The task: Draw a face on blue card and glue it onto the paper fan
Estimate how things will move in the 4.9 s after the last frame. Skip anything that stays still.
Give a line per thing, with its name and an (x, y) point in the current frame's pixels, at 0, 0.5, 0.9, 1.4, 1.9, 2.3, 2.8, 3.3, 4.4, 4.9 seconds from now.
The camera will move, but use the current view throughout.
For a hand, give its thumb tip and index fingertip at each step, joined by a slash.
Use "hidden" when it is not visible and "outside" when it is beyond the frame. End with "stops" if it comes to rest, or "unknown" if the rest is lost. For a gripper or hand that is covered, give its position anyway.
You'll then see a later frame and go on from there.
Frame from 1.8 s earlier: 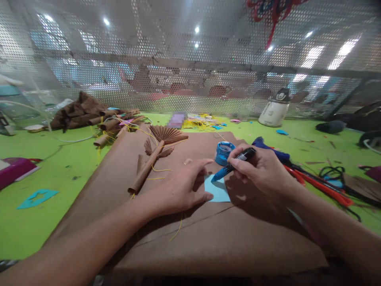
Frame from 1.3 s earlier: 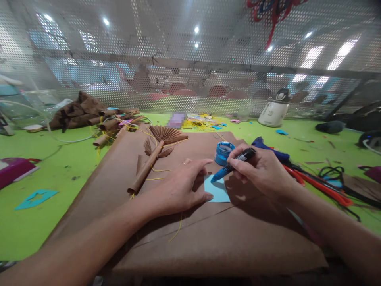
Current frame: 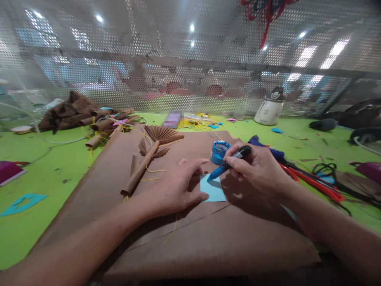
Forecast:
black marker pen with blue paint-covered end: (229, 164) (251, 131) (233, 138) (250, 130) (249, 147) (237, 160) (233, 162) stops
right hand: (226, 158)/(228, 164) (252, 122)/(254, 127) (224, 139)/(228, 145) (250, 122)/(253, 128) (248, 137)/(252, 139) (232, 154)/(232, 156) (230, 157)/(231, 160) stops

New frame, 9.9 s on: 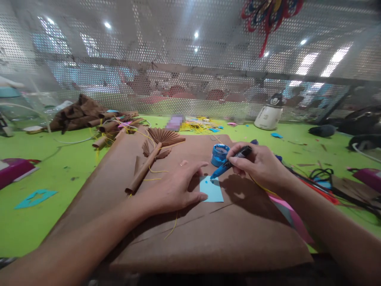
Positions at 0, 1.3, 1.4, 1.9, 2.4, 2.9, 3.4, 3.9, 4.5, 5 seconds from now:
black marker pen with blue paint-covered end: (230, 163) (230, 164) (229, 164) (230, 163) (232, 163) (230, 164) (230, 164) (231, 163) (232, 161) (250, 133)
right hand: (229, 159)/(229, 162) (228, 159)/(228, 163) (228, 159)/(228, 163) (229, 160)/(230, 164) (230, 159)/(231, 162) (227, 160)/(228, 164) (227, 160)/(229, 164) (229, 159)/(230, 163) (230, 159)/(230, 162) (254, 127)/(254, 131)

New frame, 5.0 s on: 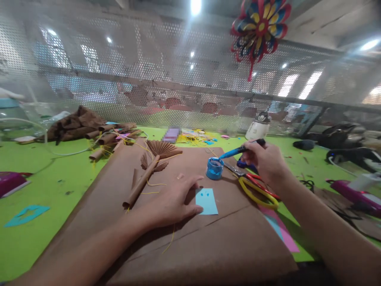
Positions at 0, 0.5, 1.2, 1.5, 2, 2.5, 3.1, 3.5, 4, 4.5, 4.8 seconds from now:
black marker pen with blue paint-covered end: (241, 149) (226, 156) (241, 158) (233, 173) (227, 178) (226, 179) (227, 177) stops
right hand: (244, 144)/(245, 147) (219, 154)/(224, 159) (246, 150)/(247, 156) (233, 168)/(233, 169) (228, 172)/(228, 174) (225, 174)/(226, 176) (227, 171)/(228, 173) (226, 172)/(226, 174) (229, 169)/(230, 172) stops

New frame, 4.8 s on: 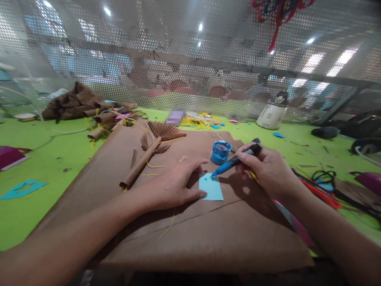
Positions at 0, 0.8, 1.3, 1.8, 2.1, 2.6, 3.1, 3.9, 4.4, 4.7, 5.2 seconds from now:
black marker pen with blue paint-covered end: (236, 160) (252, 149) (229, 138) (232, 139) (249, 130) (242, 160) (235, 162) (237, 162) stops
right hand: (236, 153)/(238, 157) (258, 140)/(259, 146) (225, 137)/(232, 141) (228, 137)/(234, 143) (249, 123)/(253, 129) (242, 151)/(245, 156) (234, 154)/(236, 159) stops

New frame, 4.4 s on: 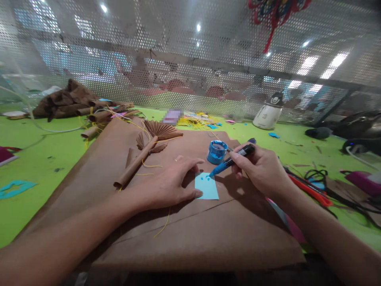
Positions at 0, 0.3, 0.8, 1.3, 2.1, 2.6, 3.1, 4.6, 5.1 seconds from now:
black marker pen with blue paint-covered end: (232, 160) (234, 162) (233, 161) (244, 150) (232, 136) (242, 150) (229, 160) stops
right hand: (230, 153)/(233, 158) (231, 155)/(235, 161) (230, 153)/(234, 159) (245, 141)/(247, 149) (230, 132)/(236, 140) (243, 139)/(247, 145) (227, 150)/(230, 158) (227, 155)/(230, 160) (227, 154)/(228, 159)

